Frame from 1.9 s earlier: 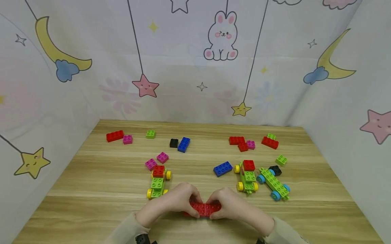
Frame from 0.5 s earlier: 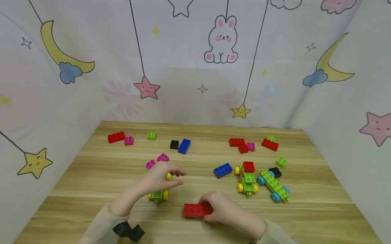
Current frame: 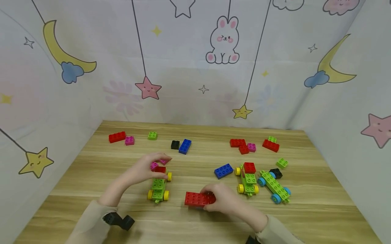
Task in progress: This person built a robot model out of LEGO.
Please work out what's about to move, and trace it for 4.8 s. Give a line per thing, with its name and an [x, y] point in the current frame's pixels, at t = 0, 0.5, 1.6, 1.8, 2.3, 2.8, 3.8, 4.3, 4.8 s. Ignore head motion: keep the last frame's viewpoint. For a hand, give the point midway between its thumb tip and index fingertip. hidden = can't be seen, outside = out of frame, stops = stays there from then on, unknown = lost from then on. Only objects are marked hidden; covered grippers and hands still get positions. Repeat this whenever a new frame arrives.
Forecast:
long red brick assembly: [205, 200] [205, 196] [208, 191] [210, 188] [211, 179] [205, 178] [201, 181] stops
green car with yellow wheels and red brick: [159, 184] [159, 184] [162, 184] [167, 186] [179, 192] [184, 197] stops
left hand: [167, 167] [165, 171] [166, 172] [171, 173] [183, 180] [189, 184] stops
right hand: [199, 201] [199, 196] [202, 190] [203, 187] [204, 178] [198, 178] [194, 180] stops

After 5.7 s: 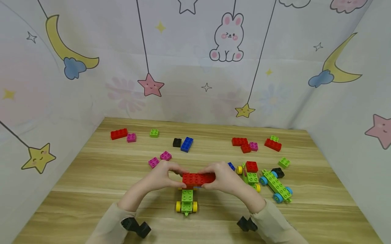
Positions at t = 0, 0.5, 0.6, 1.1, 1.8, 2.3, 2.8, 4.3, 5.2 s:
left hand: [185, 178] [184, 179] [184, 179] [184, 179] [184, 180] [184, 180] [184, 179] [202, 167] [213, 182]
right hand: [197, 179] [196, 179] [196, 179] [189, 178] [189, 179] [189, 179] [189, 179] [243, 157] [246, 165]

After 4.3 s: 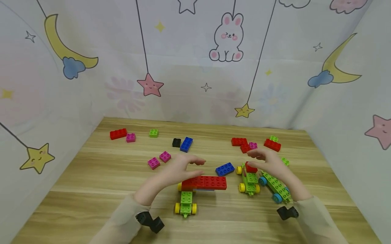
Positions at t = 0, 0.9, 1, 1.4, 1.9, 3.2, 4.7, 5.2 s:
long red brick assembly: [204, 183] [207, 182] [207, 182] [208, 181] [208, 181] [212, 183] stops
green car with yellow wheels and red brick: [187, 198] [187, 199] [187, 199] [187, 199] [187, 199] [192, 203] stops
green car with yellow wheels and red brick: [250, 179] [250, 179] [250, 179] [252, 180] [243, 193] [225, 202] stops
left hand: [202, 167] [212, 182] [212, 183] [212, 183] [212, 182] [218, 185] [219, 185] [216, 187]
right hand: [243, 157] [245, 166] [246, 166] [248, 167] [239, 179] [220, 187] stops

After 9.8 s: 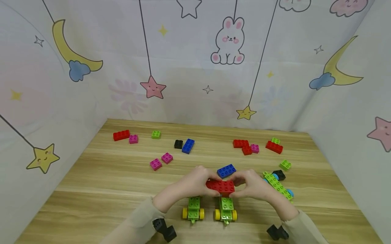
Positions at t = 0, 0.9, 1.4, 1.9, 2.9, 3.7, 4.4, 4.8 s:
left hand: [218, 187] [195, 157] [178, 140] [177, 139] [179, 142] [177, 143] [177, 142] [181, 147]

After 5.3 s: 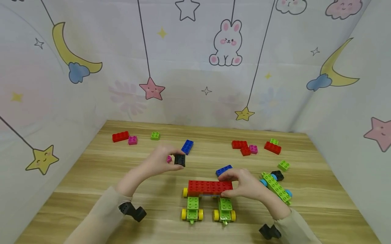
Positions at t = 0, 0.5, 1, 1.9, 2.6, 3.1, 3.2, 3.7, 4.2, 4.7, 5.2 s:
small black square brick: [180, 160] [183, 173] [186, 181] [188, 183] [189, 183] [189, 182] [189, 182] [189, 182] [189, 184] [189, 184] hidden
left hand: [181, 161] [185, 173] [188, 181] [190, 183] [190, 184] [189, 184] [189, 184] [190, 184] [195, 178] [208, 175] [218, 179]
right hand: [215, 185] [204, 185] [201, 185] [201, 185] [202, 185] [201, 185] [201, 185] [202, 185] [204, 183] [226, 170] [258, 161]

